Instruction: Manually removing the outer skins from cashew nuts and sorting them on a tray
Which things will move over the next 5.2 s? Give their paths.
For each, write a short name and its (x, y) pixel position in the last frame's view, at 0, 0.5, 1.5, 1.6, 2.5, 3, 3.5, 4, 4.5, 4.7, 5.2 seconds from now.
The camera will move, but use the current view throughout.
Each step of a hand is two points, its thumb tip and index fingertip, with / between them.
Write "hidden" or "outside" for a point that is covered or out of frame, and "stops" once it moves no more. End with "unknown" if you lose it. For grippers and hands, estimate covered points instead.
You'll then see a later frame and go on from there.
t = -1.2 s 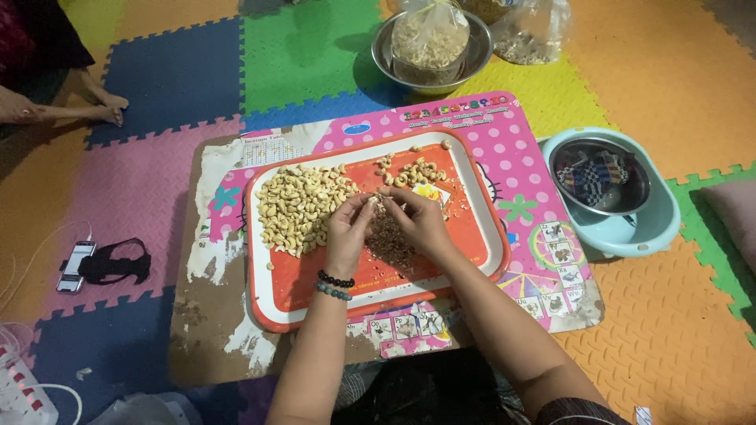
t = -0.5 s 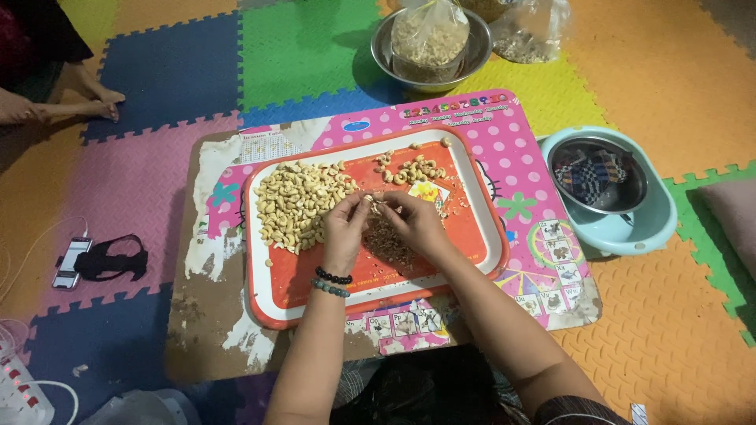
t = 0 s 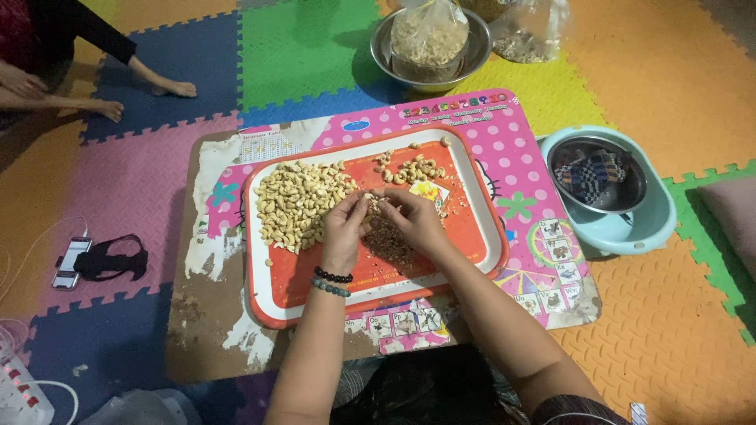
left hand: (364, 199)/(367, 194) (366, 199)/(368, 194) (373, 202)/(370, 191) (368, 198)/(363, 185) (370, 205)/(366, 188) (365, 202)/(366, 192) (369, 201)/(371, 195) (363, 196)/(359, 190) (344, 197)/(337, 183) (352, 199)/(347, 187) (374, 203)/(368, 185)
right hand: (377, 203)/(376, 193) (381, 204)/(380, 195) (385, 204)/(379, 195) (385, 201)/(381, 192) (378, 208)/(374, 193) (381, 200)/(379, 189) (380, 203)/(378, 190) (401, 184)/(401, 175) (404, 175)/(401, 151) (388, 173)/(380, 148) (371, 201)/(377, 167)

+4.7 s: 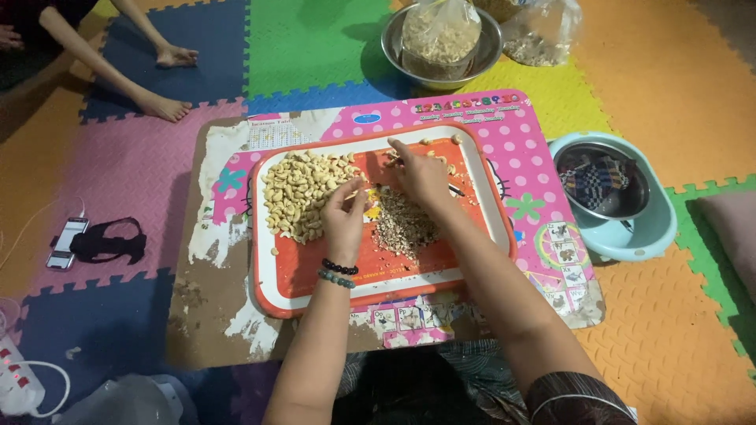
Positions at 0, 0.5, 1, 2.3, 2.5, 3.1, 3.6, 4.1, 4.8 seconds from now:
left hand: (363, 192)/(359, 180) (386, 198)/(379, 179) (381, 195)/(380, 184) (377, 195)/(373, 180) (378, 195)/(375, 184) (373, 189)/(374, 182) (377, 191)/(376, 180) (378, 198)/(378, 191) (379, 197)/(380, 192)
right hand: (399, 168)/(392, 142) (384, 195)/(391, 162) (394, 199)/(392, 180) (396, 208)/(390, 197) (394, 206)/(389, 198) (391, 202)/(386, 195) (391, 202)/(388, 184) stops

